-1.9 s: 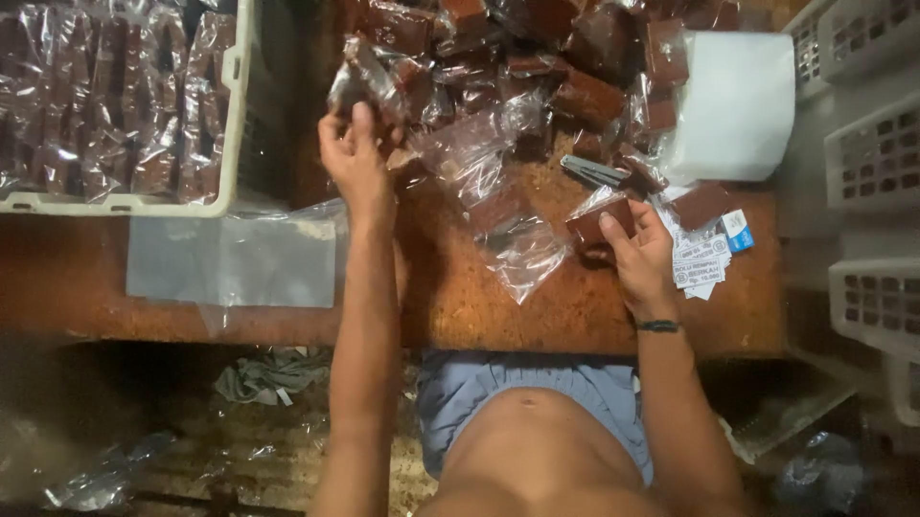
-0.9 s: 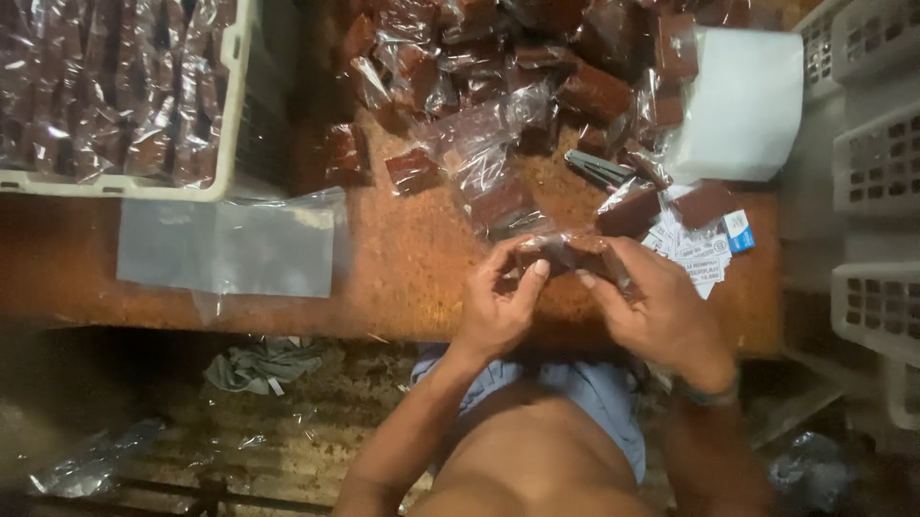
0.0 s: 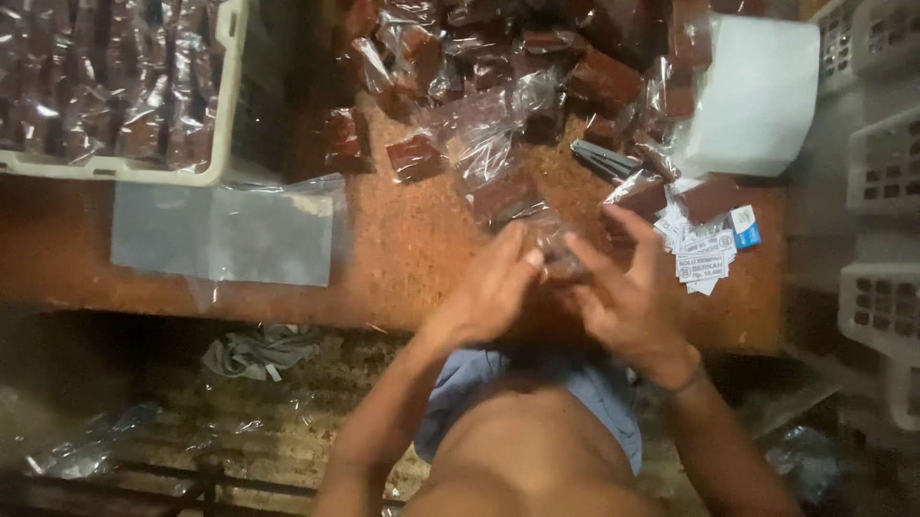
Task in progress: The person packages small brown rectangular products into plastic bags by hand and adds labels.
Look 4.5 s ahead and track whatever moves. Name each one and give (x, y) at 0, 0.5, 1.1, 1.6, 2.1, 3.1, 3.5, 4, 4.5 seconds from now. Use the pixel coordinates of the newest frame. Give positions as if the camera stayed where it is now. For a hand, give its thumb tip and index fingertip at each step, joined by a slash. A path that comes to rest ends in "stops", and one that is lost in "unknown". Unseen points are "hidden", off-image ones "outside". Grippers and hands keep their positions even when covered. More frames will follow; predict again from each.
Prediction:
wrapped brown block: (549, 247) (531, 231) hidden hidden hidden hidden hidden hidden hidden
wrapped brown block: (582, 280) (594, 241) (561, 287) (548, 262) (547, 249) (522, 250) (522, 229) (520, 223) hidden
left hand: (547, 255)/(550, 246) (510, 243)/(515, 223) (521, 278)/(544, 251) (515, 274)/(508, 240) (526, 280)/(525, 232) (488, 280)/(480, 232) (498, 298)/(484, 241) (530, 277)/(536, 262) (554, 271)/(536, 239)
right hand: (575, 278)/(567, 239) (585, 258)/(605, 210) (567, 289)/(550, 253) (558, 258)/(557, 231) (536, 284)/(555, 255) (509, 264)/(533, 239) (514, 235)/(526, 227) (533, 238)/(544, 201) (604, 220)/(658, 195)

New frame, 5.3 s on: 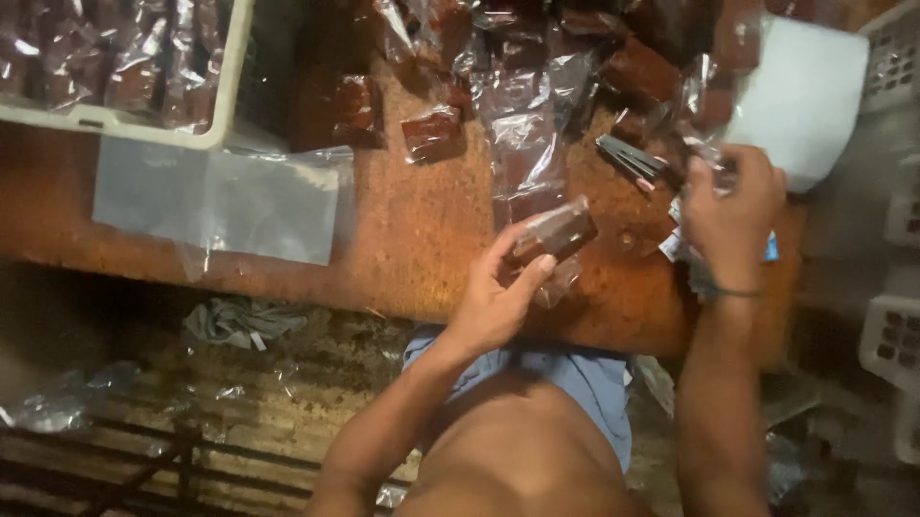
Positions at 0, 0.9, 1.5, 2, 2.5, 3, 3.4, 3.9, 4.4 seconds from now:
clear plastic bag of brown blocks: (528, 184) (533, 187) (533, 197) (538, 204) (538, 200) (544, 212) (526, 204) (533, 212) (531, 201)
wrapped brown block: (710, 162) (613, 241) (560, 309) (571, 298) (565, 272) hidden hidden hidden hidden
white printed label: hidden hidden hidden hidden hidden hidden hidden (718, 288) (721, 266)
left hand: (548, 260)/(551, 221) (516, 259)/(540, 238) (542, 312)/(546, 264) (547, 311)/(538, 314) (561, 318)/(551, 315) (571, 197)/(576, 162) (550, 183)/(556, 145) (570, 231)/(561, 179) (574, 294)/(568, 281)
right hand: (703, 163)/(711, 157) (599, 256)/(588, 206) (565, 289)/(552, 271) (573, 281)/(580, 247) (561, 293)/(557, 281) (571, 283)/(596, 273) (567, 269)/(587, 265) (685, 272)/(716, 266) (732, 282)/(736, 281)

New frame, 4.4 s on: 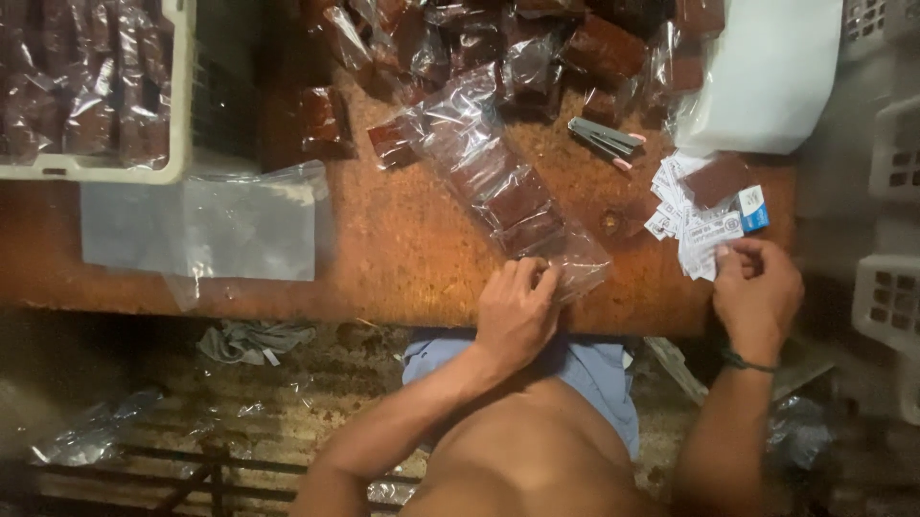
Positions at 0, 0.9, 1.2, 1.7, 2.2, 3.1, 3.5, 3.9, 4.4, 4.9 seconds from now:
clear plastic bag of brown blocks: (506, 194) (497, 192) (505, 211) (508, 206) (502, 190) (487, 187) (487, 187) (487, 187) (488, 181) (476, 159)
white printed label: (714, 237) (555, 271) (523, 232) (503, 188) (494, 180) (478, 172) (478, 172) (478, 172) (480, 171) (464, 142)
wrapped brown block: (397, 142) (397, 142) (397, 142) (397, 142) (397, 142) (385, 137) (363, 159) (534, 228) (510, 258) hidden
wrapped brown block: hidden hidden hidden hidden hidden hidden (577, 93) (599, 247) (606, 211) (603, 220)
left hand: (560, 284)/(552, 271) (566, 309)/(567, 311) (579, 326)/(574, 329) (479, 175)/(461, 132) (586, 329)/(555, 217) (408, 179)/(402, 147) (344, 164)/(346, 155) (519, 199)/(525, 250) (542, 271)/(502, 234) (495, 251)/(504, 242)
right hand: (726, 252)/(729, 250) (576, 287)/(580, 284) (556, 246)/(582, 256) (517, 215)/(549, 201) (547, 231)/(545, 202) (566, 109)/(552, 76) (554, 99)/(580, 88) (561, 249)/(584, 220) (566, 214)/(605, 151) (587, 226)/(589, 202)

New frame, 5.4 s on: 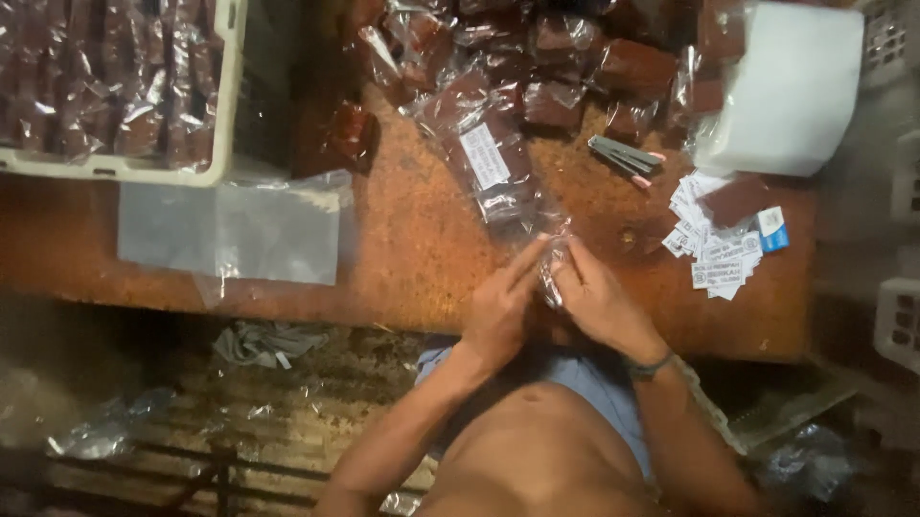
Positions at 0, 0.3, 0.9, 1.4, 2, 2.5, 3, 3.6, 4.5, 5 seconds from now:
clear plastic bag of brown blocks: (493, 169) (502, 173) (498, 182) (503, 208) (594, 186) (621, 207) (608, 218) (643, 232) (592, 235) (559, 238)
white printed label: (484, 155) (491, 154) (486, 166) (484, 189) hidden hidden hidden hidden hidden (532, 283)
wrapped brown block: (558, 270) (558, 256) (548, 248) hidden hidden hidden hidden hidden hidden hidden
left hand: (535, 280)/(547, 264) (527, 269)/(514, 247) (552, 304)/(539, 313) (575, 318)/(555, 319) (585, 203)/(585, 144) (612, 244)/(604, 181) (599, 267)/(604, 184) (609, 267)/(635, 203) (596, 248)/(606, 216) (575, 239)/(569, 205)
right hand: (555, 265)/(548, 238) (564, 262)/(562, 233) (544, 274)/(540, 262) (587, 241)/(586, 210) (823, 116)/(779, 99) (657, 258)/(665, 199) (691, 243)/(661, 209) (770, 191)/(770, 207) (620, 207)/(625, 205) (640, 229)/(603, 198)

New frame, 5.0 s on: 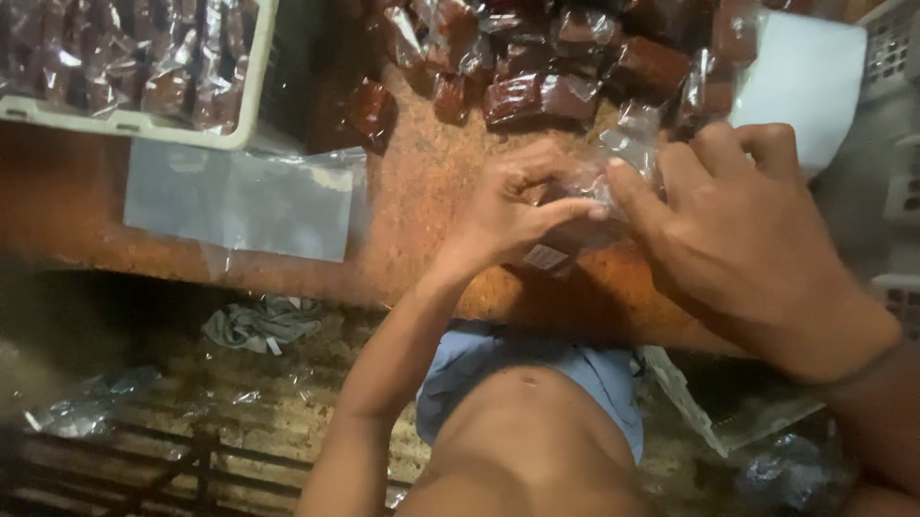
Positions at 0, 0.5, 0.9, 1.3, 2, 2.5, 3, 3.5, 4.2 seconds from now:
clear plastic bag of brown blocks: (578, 213) (584, 217) (587, 206) (600, 188) (601, 199) (601, 215) (598, 218) (609, 211) (603, 217)
white printed label: (546, 258) (563, 257) (562, 267) hidden hidden (580, 247) (567, 251) (577, 245) (581, 251)
small metal stapler: (634, 146) (634, 146) (634, 146) (634, 146) (634, 146) (634, 146) (633, 151) (747, 99) (664, 155)
left hand: (596, 212)/(591, 180) (575, 193)/(582, 195) (596, 171)/(595, 179) (625, 184)/(610, 77) (622, 189)/(605, 164) (607, 175)/(604, 158) (603, 194)/(599, 190) (608, 181)/(604, 186) (610, 184)/(605, 179)
right hand: (660, 203)/(627, 172) (603, 207)/(600, 188) (627, 151)/(657, 132) (603, 203)/(606, 211) (634, 185)/(636, 187) (617, 211)/(627, 200) (620, 174)/(648, 141) (740, 73)/(717, 113) (658, 133)/(685, 140)

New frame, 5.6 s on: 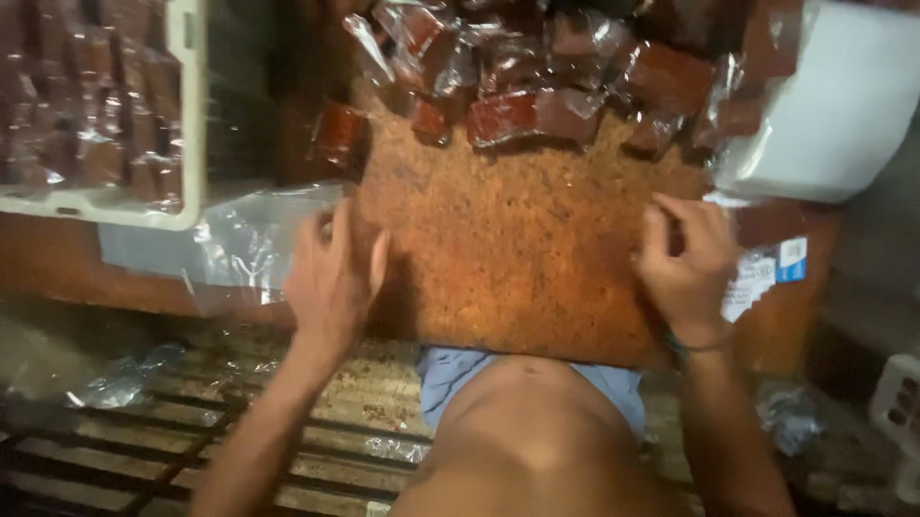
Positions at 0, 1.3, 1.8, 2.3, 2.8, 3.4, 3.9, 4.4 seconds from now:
clear plastic bag: (266, 237) (335, 247) (465, 170) (466, 183) (467, 190) (463, 181) (462, 190) (465, 195)
wrapped brown block: (668, 78) (668, 78) (674, 98) (669, 151) (663, 213) (663, 213) hidden hidden
wrapped brown block: (568, 115) (568, 115) (568, 115) (568, 115) (553, 120) (616, 189) (606, 194) (599, 169)
wrapped brown block: (502, 119) (502, 119) (502, 119) (502, 119) (501, 118) (546, 212) (548, 219) (548, 219)
left hand: (390, 242)/(353, 207) (441, 273)/(455, 242) (496, 252)/(521, 221) (493, 260)/(511, 228) (502, 266)/(519, 249) (479, 259)/(481, 235) (489, 258)/(501, 228) (482, 257)/(503, 230)
right hand: (653, 208)/(653, 201) (598, 207)/(598, 205) (662, 114)/(671, 102) (566, 194)/(584, 178) (501, 152)/(487, 116) (544, 236)/(557, 218) (580, 209)/(626, 179) (592, 179)/(623, 104)

